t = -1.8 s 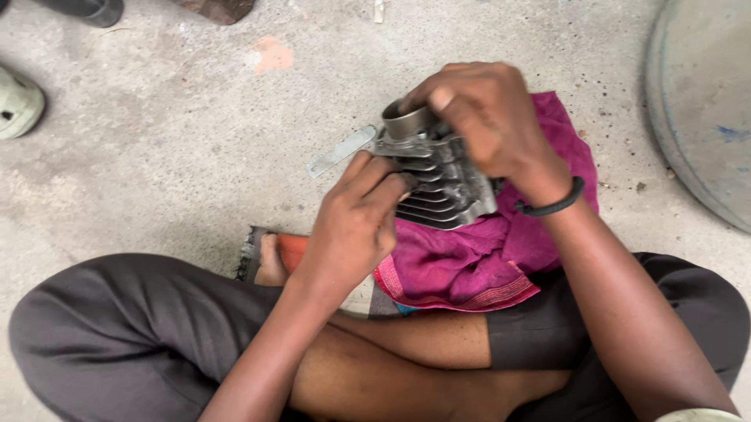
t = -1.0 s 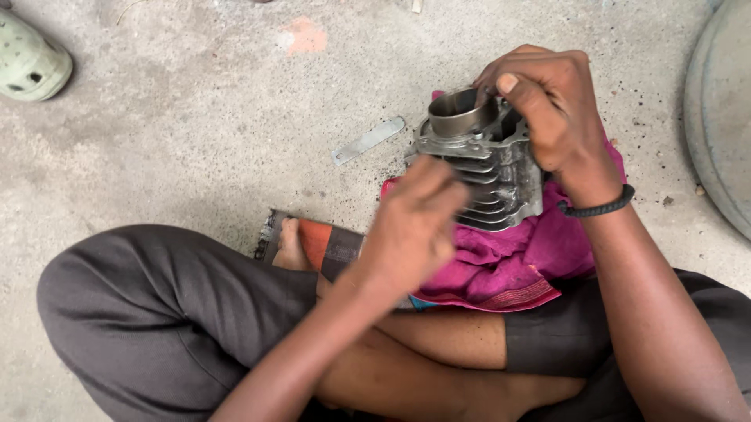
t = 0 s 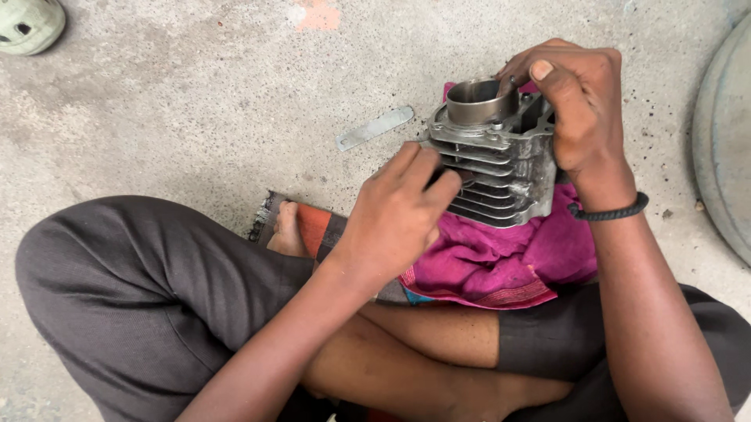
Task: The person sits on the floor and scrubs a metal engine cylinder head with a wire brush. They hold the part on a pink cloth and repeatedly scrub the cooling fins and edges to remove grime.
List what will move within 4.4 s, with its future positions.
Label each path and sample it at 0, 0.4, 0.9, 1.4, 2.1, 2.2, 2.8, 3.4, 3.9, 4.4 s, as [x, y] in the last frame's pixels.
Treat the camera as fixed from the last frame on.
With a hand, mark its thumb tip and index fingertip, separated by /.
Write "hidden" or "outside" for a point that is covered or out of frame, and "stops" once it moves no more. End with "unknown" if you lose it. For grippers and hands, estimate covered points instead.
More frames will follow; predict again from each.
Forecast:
finned metal engine cylinder: [492, 155] [487, 154] [487, 154] [485, 154] [497, 150] [493, 149] [489, 150] [480, 145] [477, 142] [482, 152]
small dark scrubbing tool: [452, 175] [451, 173] [450, 171] [464, 178] [440, 161] [453, 162] hidden hidden hidden hidden
left hand: [434, 219]/[448, 188] [441, 211]/[449, 190] [427, 209]/[441, 182] [451, 192]/[451, 187] [421, 201]/[436, 175] [430, 201]/[447, 175] [453, 206]/[460, 185] [478, 217]/[496, 195] [501, 220]/[509, 198] [458, 213]/[475, 190]
right hand: [541, 70]/[507, 74] [531, 65]/[503, 77] [534, 66]/[502, 81] [523, 66]/[503, 84] [549, 63]/[513, 83] [544, 65]/[512, 87] [538, 68]/[505, 81] [531, 69]/[499, 80] stops

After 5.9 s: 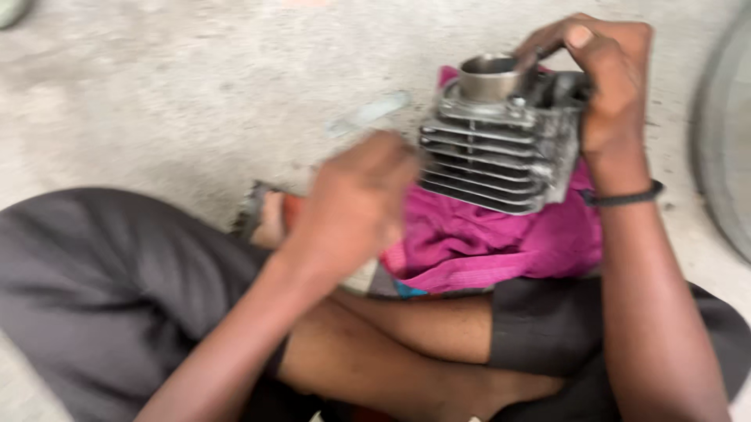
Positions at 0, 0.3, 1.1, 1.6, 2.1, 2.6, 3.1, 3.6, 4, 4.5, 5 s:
finned metal engine cylinder: [499, 137] [508, 137] [511, 139] [512, 138] [515, 136] [518, 140] [519, 136] [527, 135] [524, 140] [525, 133] [519, 131]
small dark scrubbing tool: [418, 157] [422, 156] hidden hidden hidden hidden hidden hidden hidden [394, 151] hidden
left hand: [405, 196]/[422, 168] [400, 181]/[421, 156] [415, 197]/[429, 179] [435, 201]/[450, 182] [448, 209]/[468, 186] [420, 202]/[445, 171] [433, 203]/[457, 173] [457, 210]/[473, 185] [459, 207]/[470, 188] [373, 166]/[388, 151] [425, 176]/[448, 144]
right hand: [586, 39]/[530, 68] [602, 40]/[538, 72] [597, 48]/[537, 75] [592, 48]/[536, 75] [590, 51]/[546, 77] [599, 62]/[549, 81] [601, 58]/[558, 78] [614, 55]/[563, 73] [606, 63]/[557, 77] [613, 48]/[567, 69] [575, 59]/[559, 60]

